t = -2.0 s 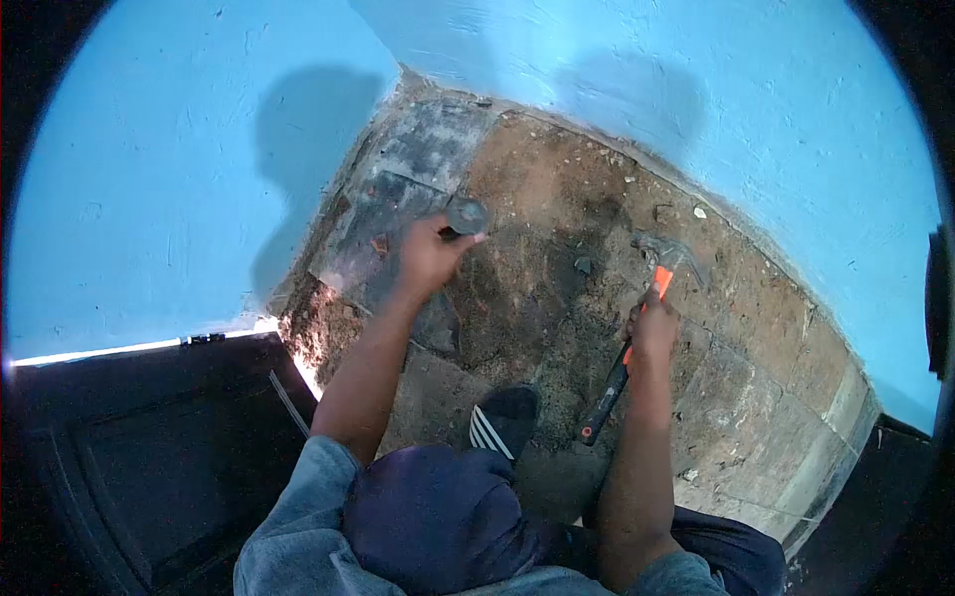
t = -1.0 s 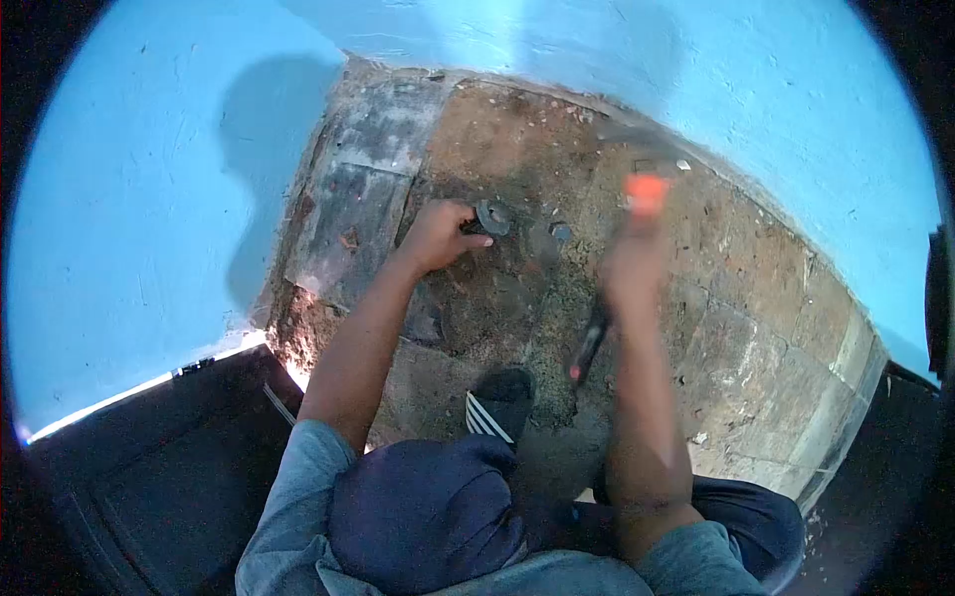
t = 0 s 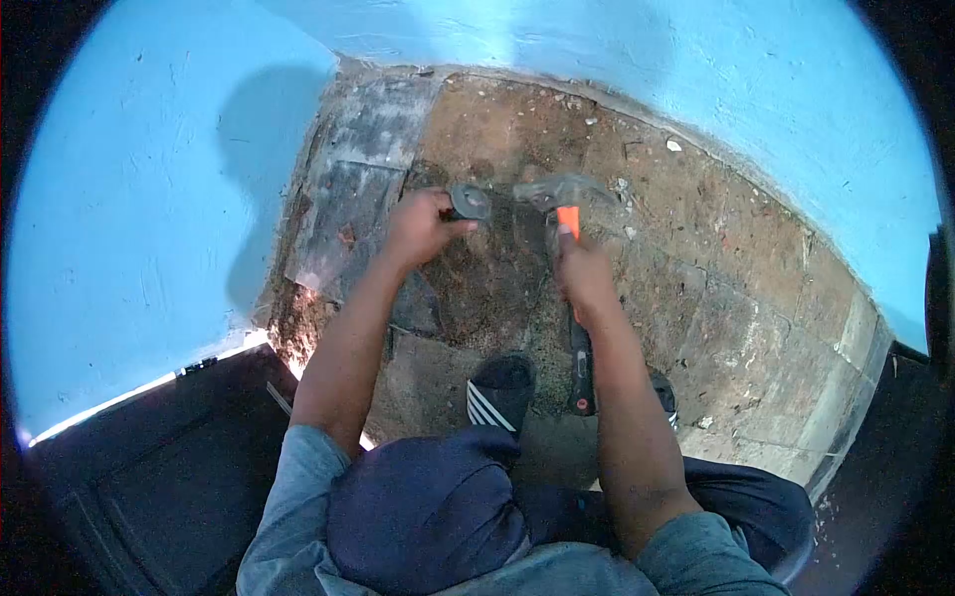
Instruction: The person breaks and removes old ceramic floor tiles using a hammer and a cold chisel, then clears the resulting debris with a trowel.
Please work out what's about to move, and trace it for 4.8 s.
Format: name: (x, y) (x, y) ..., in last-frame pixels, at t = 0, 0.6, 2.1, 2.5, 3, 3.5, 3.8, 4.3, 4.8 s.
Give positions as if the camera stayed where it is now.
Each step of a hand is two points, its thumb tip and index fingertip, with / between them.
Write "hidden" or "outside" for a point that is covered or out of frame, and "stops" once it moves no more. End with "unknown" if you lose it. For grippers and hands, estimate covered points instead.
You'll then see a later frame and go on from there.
claw hammer with orange and black handle: (571, 261) (687, 201) (734, 211) (608, 232) (570, 257) (753, 214) (580, 258) (614, 239) (629, 195)
cold chisel with black hand guard: (446, 215) (447, 207) (468, 217) (475, 223) (478, 227) (474, 227) (476, 227) (474, 228) (482, 226)
left hand: (472, 227)/(465, 209) (470, 222)/(452, 212) (490, 230)/(472, 216) (494, 239)/(477, 223) (501, 244)/(482, 228) (497, 243)/(477, 231) (496, 242)/(477, 228) (493, 247)/(477, 233) (514, 239)/(497, 230)
right hand: (565, 225)/(561, 248) (701, 166)/(678, 190) (755, 174)/(727, 189) (602, 202)/(600, 221) (558, 230)/(562, 245) (758, 180)/(729, 196) (571, 233)/(578, 246) (606, 216)/(609, 232) (605, 175)/(621, 188)

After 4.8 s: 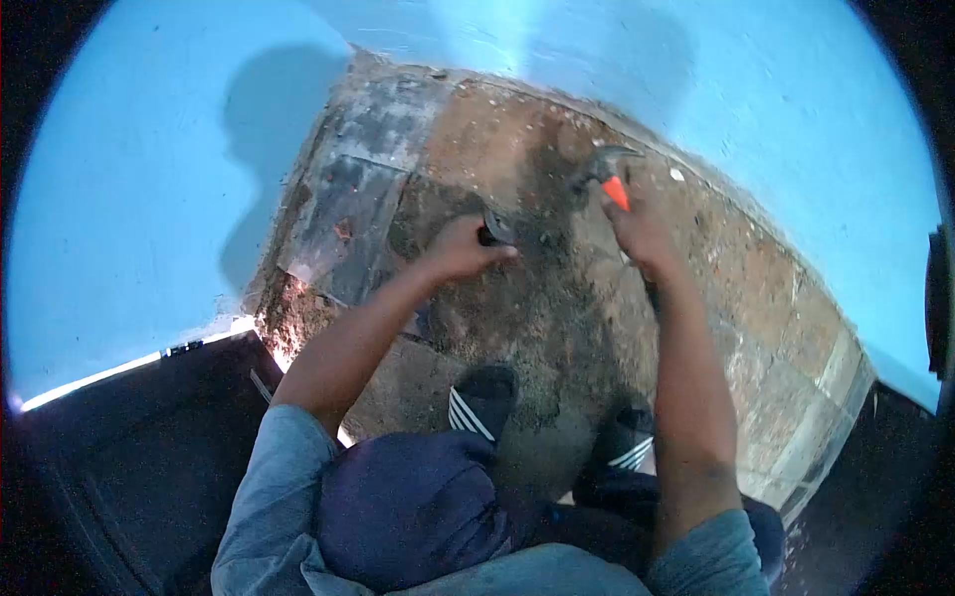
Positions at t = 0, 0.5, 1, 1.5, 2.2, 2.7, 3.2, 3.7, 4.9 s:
claw hammer with orange and black handle: (628, 221) (633, 160) (644, 194) (695, 215) (605, 210) (578, 229) (564, 238) (550, 251) (682, 240)
cold chisel with black hand guard: (480, 237) (405, 261) (460, 207) (454, 209) (453, 209) (452, 216) (452, 217) (454, 217) (460, 219)
left hand: (511, 253)/(495, 242) (436, 247)/(425, 248) (480, 218)/(474, 205) (478, 220)/(473, 213) (476, 224)/(478, 212) (476, 230)/(479, 216) (475, 230)/(479, 217) (477, 228)/(476, 214) (471, 227)/(458, 198)
right hand: (608, 199)/(621, 213) (602, 143)/(620, 164) (616, 176)/(630, 191) (675, 181)/(684, 207) (594, 179)/(600, 199) (562, 198)/(569, 214) (549, 204)/(556, 218) (533, 218)/(541, 228) (673, 234)/(686, 241)

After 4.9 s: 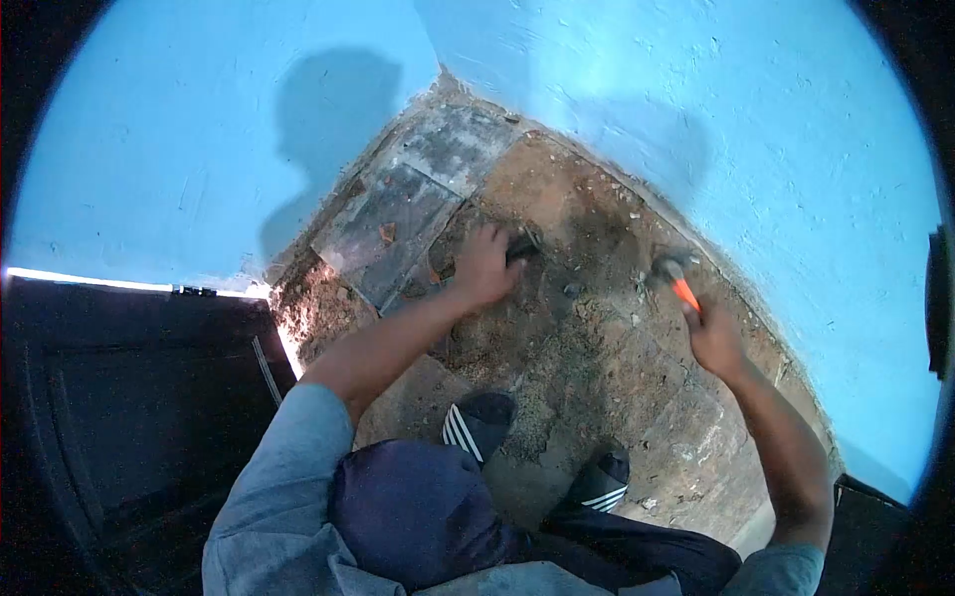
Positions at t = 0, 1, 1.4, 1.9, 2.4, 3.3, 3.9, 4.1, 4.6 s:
claw hammer with orange and black handle: (692, 310) (702, 404) (702, 403) (721, 289) (563, 274) (568, 316) (574, 319) (627, 289) (578, 279)
cold chisel with black hand guard: (507, 252) (524, 245) (483, 220) (477, 215) (484, 222) stops
left hand: (515, 261)/(510, 233) (539, 257)/(543, 238) (501, 232)/(494, 216) (492, 232)/(481, 220) (502, 236)/(487, 224) (510, 240)/(495, 229) (502, 233)/(480, 222) stops
right hand: (686, 303)/(695, 312) (700, 383)/(695, 401) (699, 384)/(696, 400) (717, 275)/(716, 287) (568, 247)/(573, 249) (560, 314)/(545, 324) (562, 317)/(557, 322) (619, 290)/(613, 297) (578, 275)/(585, 281)

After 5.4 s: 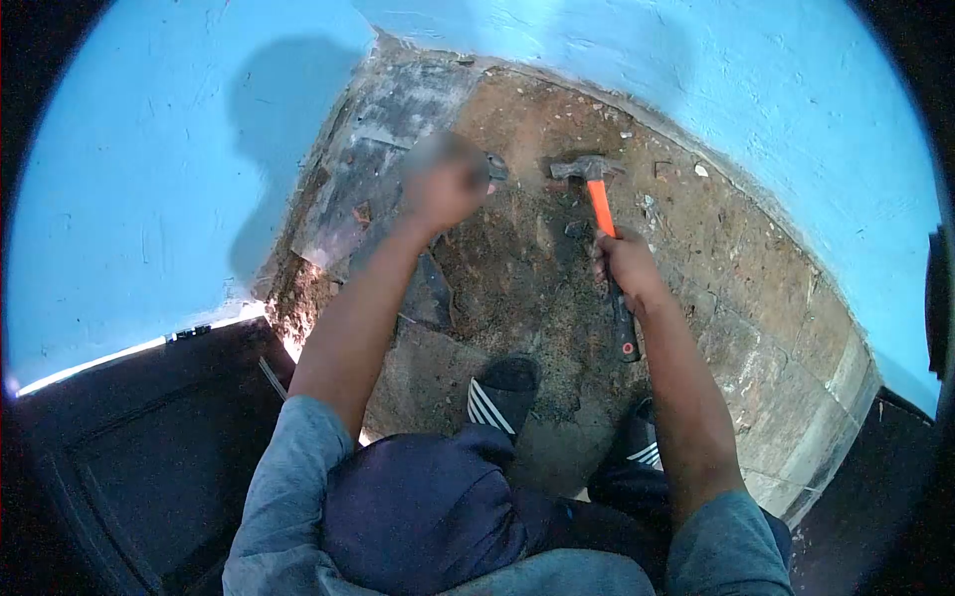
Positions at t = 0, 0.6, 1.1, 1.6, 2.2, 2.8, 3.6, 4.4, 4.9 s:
claw hammer with orange and black handle: (606, 232) (593, 218) (588, 223) (666, 195) (642, 221) (621, 224) (640, 213) (673, 202) (718, 196)
cold chisel with black hand guard: (470, 177) (482, 188) (484, 191) (482, 188) (484, 190) (457, 200) (504, 226) (484, 246) (489, 258)
left hand: (492, 191)/(474, 178) (502, 201)/(486, 185) (501, 204)/(487, 187) (499, 206)/(483, 192) (497, 205)/(484, 190) (473, 204)/(460, 194) (520, 232)/(508, 211) (520, 252)/(525, 218) (523, 265)/(528, 232)
right hand: (598, 233)/(596, 233) (586, 213)/(595, 188) (577, 227)/(590, 193) (654, 198)/(670, 179) (620, 215)/(642, 194) (611, 219)/(622, 195) (632, 211)/(646, 185) (666, 200)/(673, 172) (711, 195)/(713, 167)

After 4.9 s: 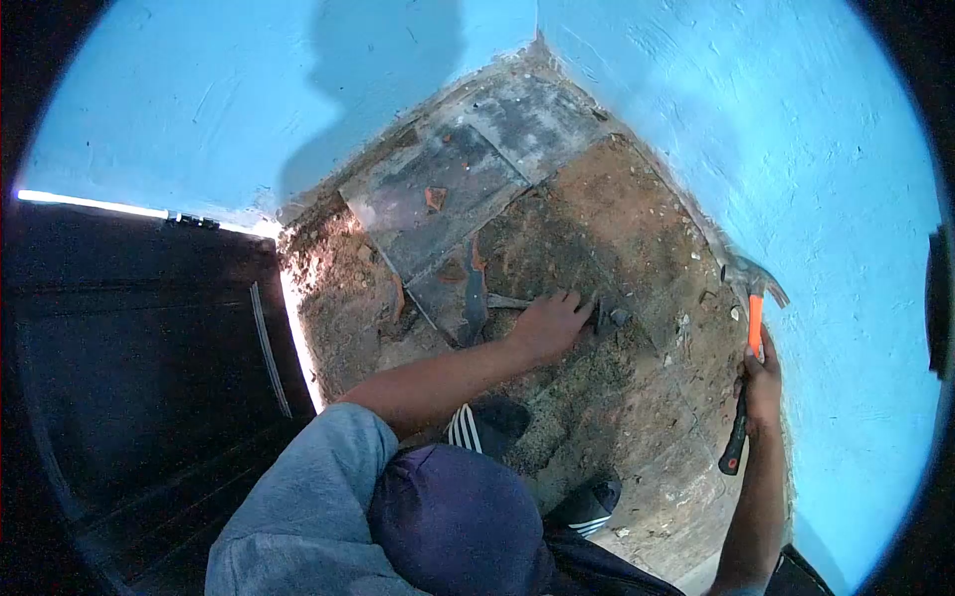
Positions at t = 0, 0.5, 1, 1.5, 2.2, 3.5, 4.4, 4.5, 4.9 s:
claw hammer with orange and black handle: (752, 352) (641, 394) (649, 398) (665, 397) (698, 379) (691, 386) (621, 457) (633, 454) (632, 460)
cold chisel with black hand guard: (542, 307) (540, 306) (539, 307) (537, 306) (546, 322) (528, 353) (528, 345) stops
left hand: (569, 328)/(586, 302) (564, 330)/(582, 301) (568, 323)/(580, 300) (561, 327)/(576, 302) (562, 343)/(568, 309) (557, 384)/(573, 362) (554, 373)/(573, 356) stops
right hand: (749, 350)/(758, 327) (632, 396)/(635, 376) (651, 396)/(652, 388) (653, 393)/(656, 386) (690, 369)/(687, 359) (676, 383)/(681, 365) (607, 450)/(607, 455) stops

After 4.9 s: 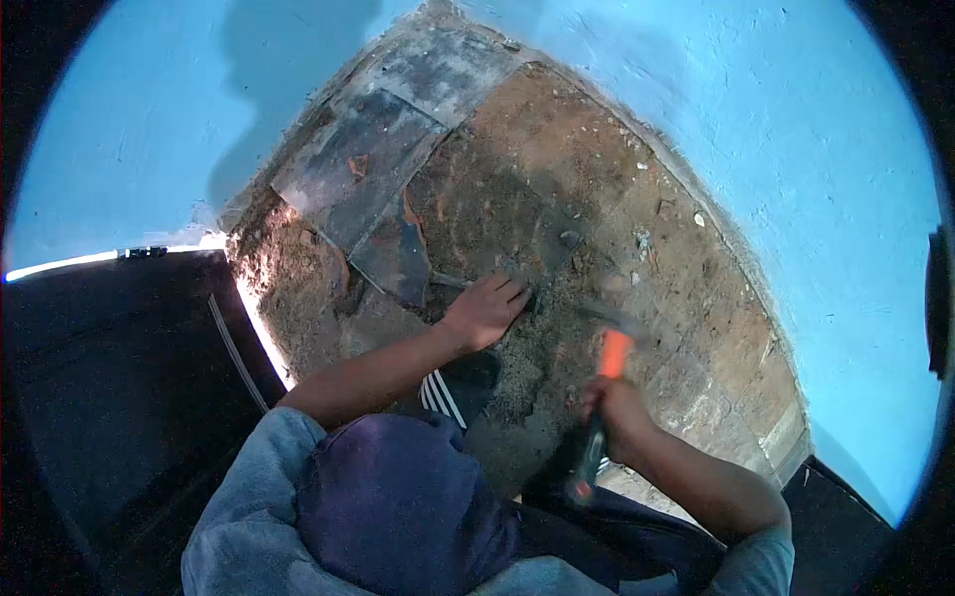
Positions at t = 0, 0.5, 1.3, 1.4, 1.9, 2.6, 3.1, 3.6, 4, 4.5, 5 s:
claw hammer with orange and black handle: (606, 387) (681, 386) (677, 355) (687, 350) (692, 271) (657, 194) (636, 180) stops
cold chisel with black hand guard: (480, 289) (477, 293) (326, 170) (352, 137) (573, 160) (550, 222) (550, 222) (550, 222) hidden hidden hidden
broken dark gray tile piece: (397, 258) (398, 257) (327, 260) (320, 265) (294, 239) (294, 239) (294, 239) (294, 239) (290, 240) (280, 235) (318, 314)
left hand: (509, 312)/(524, 291) (504, 319)/(516, 292) (384, 156)/(356, 146) (427, 127)/(392, 118) (629, 184)/(620, 164) (469, 324)/(473, 287) (228, 545)/(213, 506) (288, 312)/(269, 293) (308, 253)/(297, 248) (275, 271)/(271, 269) (322, 364)/(312, 337)
right hand: (589, 383)/(590, 387) (670, 383)/(670, 382) (664, 359)/(664, 359) (673, 360)/(674, 357) (680, 297)/(683, 280) (661, 214)/(665, 198) (505, 174)/(520, 121) (502, 174)/(519, 136) (499, 169)/(513, 131) stops

